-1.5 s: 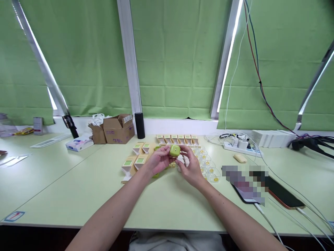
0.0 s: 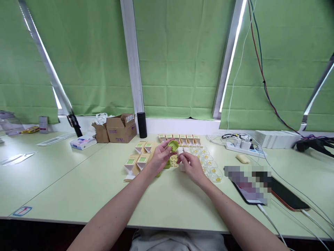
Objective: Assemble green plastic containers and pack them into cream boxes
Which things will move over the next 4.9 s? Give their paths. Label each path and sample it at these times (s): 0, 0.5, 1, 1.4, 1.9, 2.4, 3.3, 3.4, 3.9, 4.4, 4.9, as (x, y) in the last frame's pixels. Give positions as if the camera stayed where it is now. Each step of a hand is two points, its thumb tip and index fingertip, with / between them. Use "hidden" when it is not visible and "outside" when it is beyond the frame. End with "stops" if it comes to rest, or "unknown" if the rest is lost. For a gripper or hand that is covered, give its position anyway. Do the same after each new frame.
green plastic container: (173, 146) (168, 143) (167, 143) (166, 143) (168, 143) (171, 146) (173, 148) (174, 148) (176, 149) (178, 152) (179, 153)
small yellow insert: hidden hidden hidden hidden (179, 155) (180, 149) (185, 149) (184, 149) (182, 148) (182, 151) (181, 153)
left hand: (173, 148)/(175, 140) (168, 145)/(169, 139) (167, 144)/(167, 138) (166, 143)/(166, 139) (168, 145)/(168, 139) (171, 149)/(170, 140) (175, 151)/(173, 142) (175, 152)/(174, 142) (178, 155)/(175, 144) (182, 160)/(180, 148) (183, 162)/(181, 150)
right hand: (180, 155)/(178, 161) (178, 169)/(176, 170) (179, 168)/(176, 170) (180, 163)/(175, 165) (182, 157)/(180, 157) (184, 153)/(181, 150) (187, 150)/(188, 150) (187, 151)/(188, 149) (184, 153)/(184, 150) (185, 155)/(181, 154) (184, 154)/(181, 155)

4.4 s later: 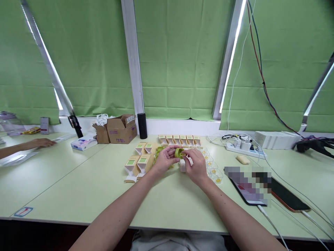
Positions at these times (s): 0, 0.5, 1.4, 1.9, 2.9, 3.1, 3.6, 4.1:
left hand: (182, 161)/(181, 148) (184, 163)/(181, 150) (181, 159)/(179, 148) (180, 155)/(178, 146) (179, 154)/(177, 156) stops
right hand: (185, 156)/(181, 155) (185, 155)/(182, 156) (185, 158)/(181, 152) (185, 158)/(183, 147) stops

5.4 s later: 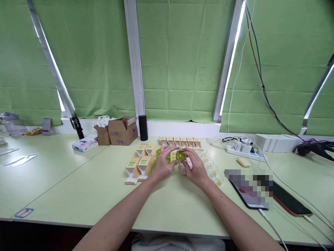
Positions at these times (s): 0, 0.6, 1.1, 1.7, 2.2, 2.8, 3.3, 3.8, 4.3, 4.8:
green plastic container: (181, 155) (181, 155) (180, 155) (180, 155) (181, 153) (182, 155) (178, 153) (172, 147) stops
white plastic cap piece: hidden hidden hidden hidden hidden hidden (191, 172) (189, 166) (187, 160) (184, 155)
left hand: (177, 161)/(180, 149) (178, 161)/(180, 151) (178, 161)/(180, 150) (178, 160)/(180, 150) (179, 159)/(180, 148) (179, 161)/(181, 149) (180, 159)/(179, 149) (175, 152)/(171, 143) stops
right hand: (184, 161)/(181, 155) (184, 161)/(178, 157) (184, 160)/(179, 157) (184, 161)/(178, 158) (184, 160)/(179, 156) (188, 152)/(185, 157) (190, 151)/(188, 156) (184, 170)/(183, 165) (186, 172)/(183, 167) (185, 155)/(185, 155)

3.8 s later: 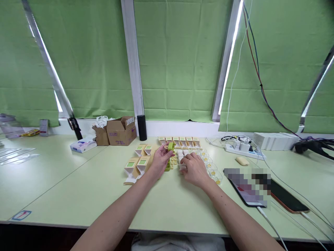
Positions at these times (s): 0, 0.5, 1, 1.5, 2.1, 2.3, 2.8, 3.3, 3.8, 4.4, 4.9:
green plastic container: (171, 147) (171, 148) (170, 147) (171, 149) (172, 150) (172, 150) (173, 152) (177, 155) (179, 157) stops
white plastic cap piece: (188, 165) (185, 160) (183, 154) (185, 154) (186, 154) (186, 155) (185, 153) (183, 155) (183, 156) (183, 155) (182, 153)
left hand: (173, 152)/(170, 143) (174, 154)/(169, 144) (172, 153)/(167, 144) (174, 155)/(169, 145) (175, 157)/(171, 146) (176, 157)/(171, 146) (177, 158)/(173, 147) (179, 163)/(177, 152) (180, 164)/(178, 153) (180, 161)/(180, 149) (181, 161)/(181, 148)
right hand: (183, 170)/(182, 165) (185, 172)/(182, 166) (184, 154)/(184, 154) (186, 156)/(188, 152) (184, 155)/(186, 152) (184, 156)/(187, 152) (185, 152)/(184, 152) (182, 153)/(181, 159) (181, 154)/(181, 161) (183, 153)/(180, 152) (183, 153)/(182, 155)

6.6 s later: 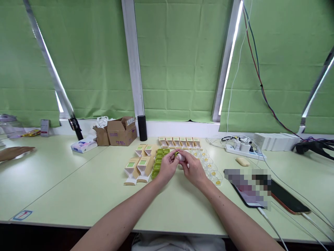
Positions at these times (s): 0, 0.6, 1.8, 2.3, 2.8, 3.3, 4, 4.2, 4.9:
green plastic container: (177, 154) (177, 154) (177, 155) (178, 152) (181, 154) (178, 153) (167, 147) (167, 147) (164, 146)
white plastic cap piece: (181, 157) (180, 157) (179, 158) (180, 155) (184, 152) (179, 150) (172, 147) (172, 148) (169, 146)
clear plastic cover with yellow sticker: (218, 182) (218, 182) (218, 182) (218, 182) (218, 182) (218, 182) (206, 179) (205, 178) (179, 155)
left hand: (181, 156)/(180, 150) (182, 156)/(179, 148) (182, 157)/(181, 151) (182, 159)/(179, 148) (176, 160)/(181, 149) (178, 158)/(178, 148) (169, 148)/(170, 150) (169, 148)/(169, 150) (166, 147)/(167, 148)
right hand: (182, 161)/(178, 153) (182, 160)/(177, 152) (182, 161)/(177, 153) (182, 161)/(181, 151) (184, 152)/(185, 152) (188, 150)/(183, 155) (206, 175)/(202, 172) (211, 178)/(208, 181) (176, 159)/(180, 151)

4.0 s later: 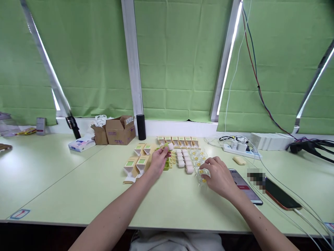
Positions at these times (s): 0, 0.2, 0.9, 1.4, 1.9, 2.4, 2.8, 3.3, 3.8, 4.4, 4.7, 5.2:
green plastic container: (166, 146) (166, 146) (163, 145) (164, 145) (164, 146) (166, 147) (169, 148) (171, 151) (173, 154) (175, 154) (176, 153) (177, 152)
clear plastic cover with yellow sticker: (204, 177) (203, 176) (178, 153) (183, 151) (180, 155) (177, 152) (177, 153) stops
left hand: (168, 147)/(169, 149) (168, 147)/(168, 149) (165, 146)/(166, 147) (166, 146)/(167, 147) (167, 147)/(168, 148) (169, 148)/(169, 149) (172, 149)/(171, 151) (175, 151)/(174, 152) (175, 151)/(175, 151) (175, 150)/(174, 148) (175, 152)/(174, 148) (177, 156)/(176, 149)
right hand: (204, 173)/(201, 171) (209, 177)/(206, 179) (175, 158)/(179, 150) (188, 147)/(187, 149) (177, 157)/(181, 148) (185, 150)/(181, 148) (186, 150)/(182, 148) (181, 153)/(180, 150) (175, 158)/(178, 152) (174, 160)/(179, 150) (175, 157)/(180, 149) (177, 156)/(179, 149)

